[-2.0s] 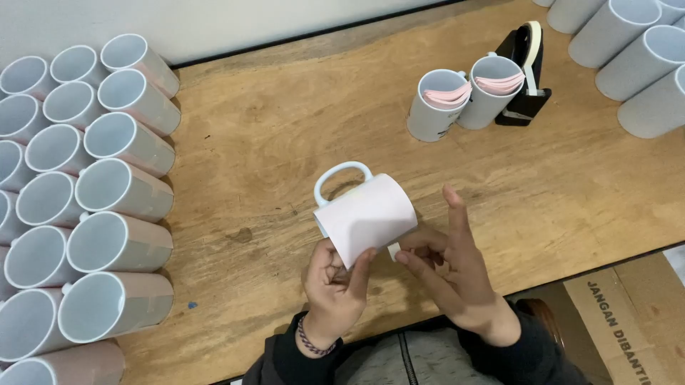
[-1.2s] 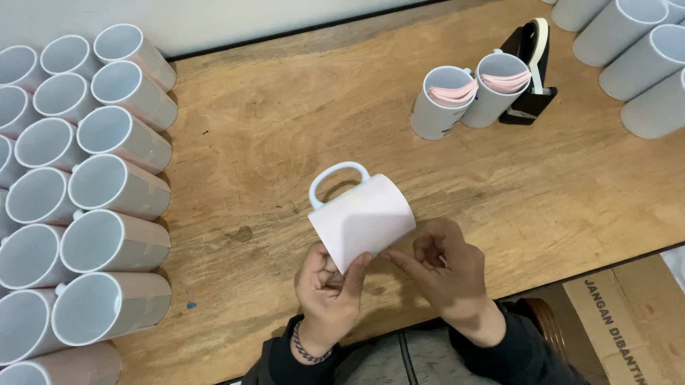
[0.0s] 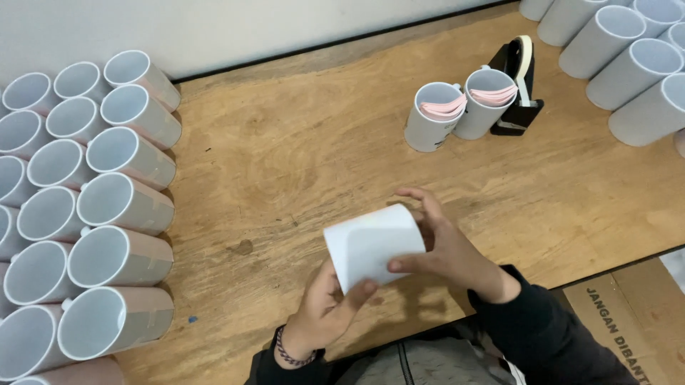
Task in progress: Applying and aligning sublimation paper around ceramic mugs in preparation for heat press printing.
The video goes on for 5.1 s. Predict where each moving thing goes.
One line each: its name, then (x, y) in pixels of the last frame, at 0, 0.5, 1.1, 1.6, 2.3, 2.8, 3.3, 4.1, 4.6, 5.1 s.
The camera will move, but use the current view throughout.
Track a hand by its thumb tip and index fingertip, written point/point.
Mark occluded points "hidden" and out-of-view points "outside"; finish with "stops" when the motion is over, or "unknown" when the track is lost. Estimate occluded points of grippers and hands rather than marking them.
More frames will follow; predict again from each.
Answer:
white ceramic mug: (374, 247) (348, 252) (351, 247) (350, 249) (351, 249) (358, 250) (390, 280) (364, 226) (361, 215) (360, 200)
pink sublimation paper sheet: hidden hidden (492, 89) (493, 91) (490, 79) (527, 92) (381, 276) (367, 230) (363, 221) (361, 205)
left hand: (372, 283)/(371, 248) (316, 296)/(325, 238) (319, 292)/(329, 233) (317, 293)/(331, 233) (317, 293)/(330, 233) (330, 283)/(341, 232) (378, 271)/(382, 259) (372, 224)/(371, 209) (353, 214)/(361, 183) (352, 199)/(359, 176)
right hand: (390, 268)/(396, 194) (463, 146)/(479, 64) (511, 77)/(504, 81) (509, 80)/(502, 88) (502, 71)/(500, 60) (567, 49)/(549, 40) (370, 296)/(349, 272) (396, 265)/(398, 191) (395, 267)/(399, 186) (393, 247)/(394, 168)

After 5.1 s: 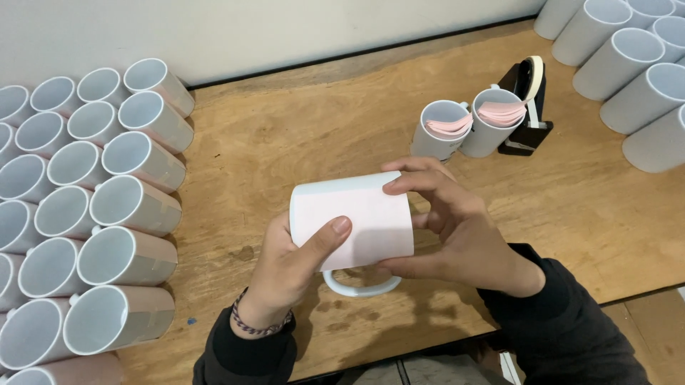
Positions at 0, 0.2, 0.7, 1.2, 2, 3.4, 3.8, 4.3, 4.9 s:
white ceramic mug: (352, 221) (351, 223) (348, 226) (350, 229) (354, 231) (368, 230) (374, 239) (374, 239) (370, 230)
pink sublimation paper sheet: (353, 227) (352, 228) (350, 233) (352, 236) (357, 237) (369, 239) (374, 256) (374, 254) (372, 241)
left hand: (344, 221)/(354, 196) (344, 224)/(354, 195) (340, 228)/(354, 204) (339, 230)/(353, 210) (336, 229)/(347, 214) (355, 237)/(366, 216) (358, 263)/(358, 229) (359, 261)/(362, 227) (359, 241)/(367, 219)
right hand: (383, 270)/(385, 193) (384, 270)/(383, 192) (384, 274)/(380, 196) (384, 278)/(380, 198) (403, 282)/(391, 189) (412, 276)/(403, 195) (427, 293)/(420, 218) (425, 292)/(417, 218) (545, 107)/(542, 92)

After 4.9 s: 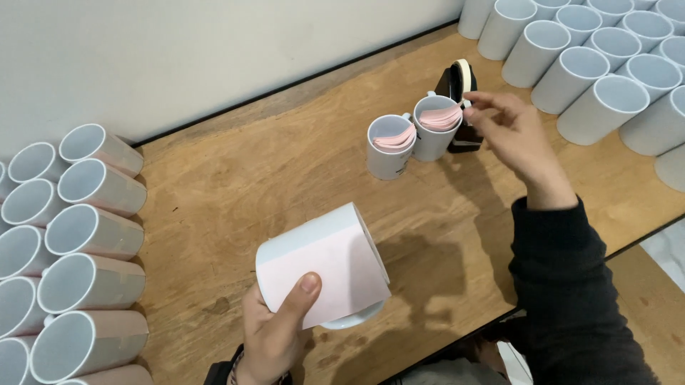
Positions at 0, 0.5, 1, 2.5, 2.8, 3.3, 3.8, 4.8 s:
white ceramic mug: (321, 265) (317, 265) (320, 266) (354, 297) (355, 294) (353, 287) (344, 295) (324, 299)
pink sublimation paper sheet: (325, 276) (321, 278) (325, 279) (358, 326) (357, 324) (355, 314) (349, 307) (325, 298)
small piece of tape: hidden hidden (473, 135) (373, 295) (373, 291) (363, 285) (342, 262) (317, 258)
left hand: (310, 280)/(318, 253) (305, 278)/(314, 261) (309, 282)/(322, 261) (372, 342)/(379, 299) (373, 337)/(376, 302) (371, 325)/(359, 342) (341, 310)/(356, 279) (326, 329)/(334, 269)
right hand: (466, 110)/(463, 96) (473, 111)/(474, 114) (473, 128)/(478, 132) (379, 300)/(376, 301) (377, 292)/(392, 245) (369, 289)/(362, 279) (377, 321)/(373, 258) (368, 326)/(355, 242)

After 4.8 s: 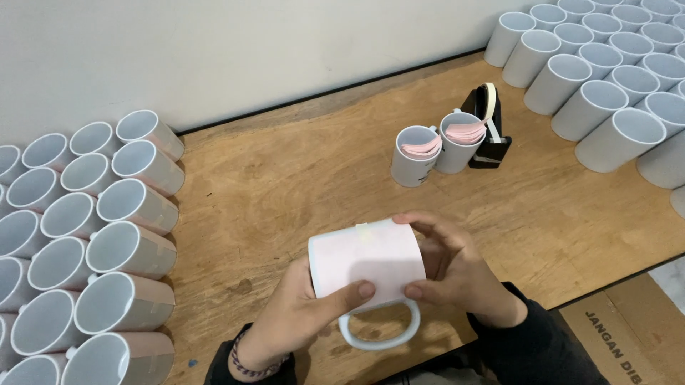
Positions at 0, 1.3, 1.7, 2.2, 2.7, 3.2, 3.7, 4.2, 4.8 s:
white ceramic mug: (366, 266) (367, 235) (356, 228) (354, 227) (357, 230) (363, 235) (364, 230) (365, 230) (385, 237)
pink sublimation paper sheet: (367, 265) (368, 230) (358, 224) (355, 223) (358, 226) (364, 231) (370, 230) (374, 233) (387, 238)
small piece of tape: (363, 230) (371, 201) (356, 193) (352, 192) (356, 196) (359, 199) (359, 197) (367, 201) (380, 204)
small piece of tape: hidden hidden hidden hidden (494, 149) (499, 157) (396, 269) (395, 264) (395, 276)
left hand: (371, 286)/(374, 243) (360, 263)/(349, 229) (356, 258)/(341, 215) (351, 256)/(338, 220) (353, 257)/(343, 225) (362, 266)/(349, 227) (375, 267)/(366, 233) (380, 268)/(368, 252) (389, 282)/(379, 245)
right hand: (404, 293)/(395, 221) (445, 239)/(441, 171) (511, 131)/(507, 136) (500, 131)/(500, 129) (496, 146)/(498, 151) (502, 153)/(501, 158) (404, 265)/(402, 270) (400, 260)/(400, 261) (400, 275)/(439, 289)

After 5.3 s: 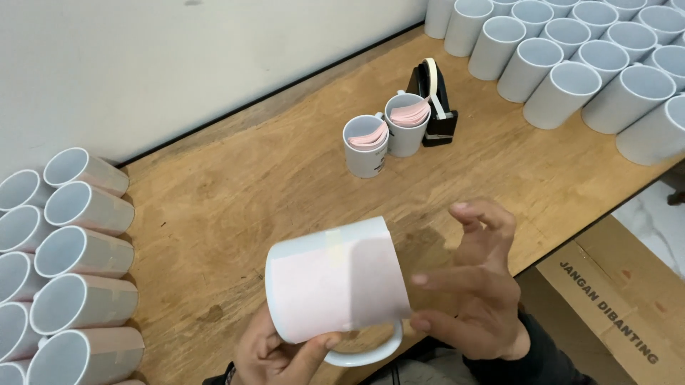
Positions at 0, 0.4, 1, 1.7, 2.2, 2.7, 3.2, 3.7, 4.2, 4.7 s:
white ceramic mug: (336, 279) (351, 290) (324, 277) (302, 328) (311, 311) outside outside outside outside outside
pink sublimation paper sheet: (339, 290) (354, 300) (342, 270) (343, 319) (325, 289) outside outside outside outside outside
small piece of tape: (335, 247) (351, 260) (337, 236) (357, 290) (358, 279) outside hidden hidden hidden hidden
left hand: (335, 336)/(312, 295) (336, 349)/(321, 309) (334, 318)/(333, 284) (306, 361)/(309, 348) (309, 359)/(279, 253) outside outside outside outside outside
right hand: (419, 314)/(422, 287) (417, 337)/(405, 256) (396, 347)/(386, 301) (393, 285)/(376, 290) (361, 293)/(333, 274) outside/(325, 360) outside outside outside outside

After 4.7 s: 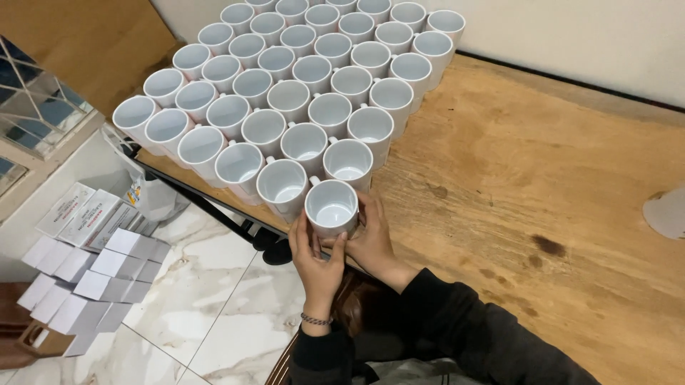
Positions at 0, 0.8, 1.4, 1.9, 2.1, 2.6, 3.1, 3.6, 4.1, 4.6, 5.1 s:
white ceramic mug: (332, 210) hidden hidden hidden hidden hidden (393, 188) stops
white ceramic mug: outside outside (634, 137) outside outside (666, 195) (646, 212) (641, 228) (632, 223) (634, 254) (616, 264)
left hand: (344, 234)/(303, 208) (531, 213)/(509, 199) (632, 149)/(635, 141) outside outside (573, 192)/(597, 185) (630, 205)/(639, 196) (648, 221)/(653, 204) (661, 228)/(652, 232) (660, 230)/(671, 223) (666, 238)/(646, 259)
right hand: (325, 238)/(351, 190) (558, 182)/(596, 157) (595, 162)/(638, 153) outside outside outside outside outside outside outside outside

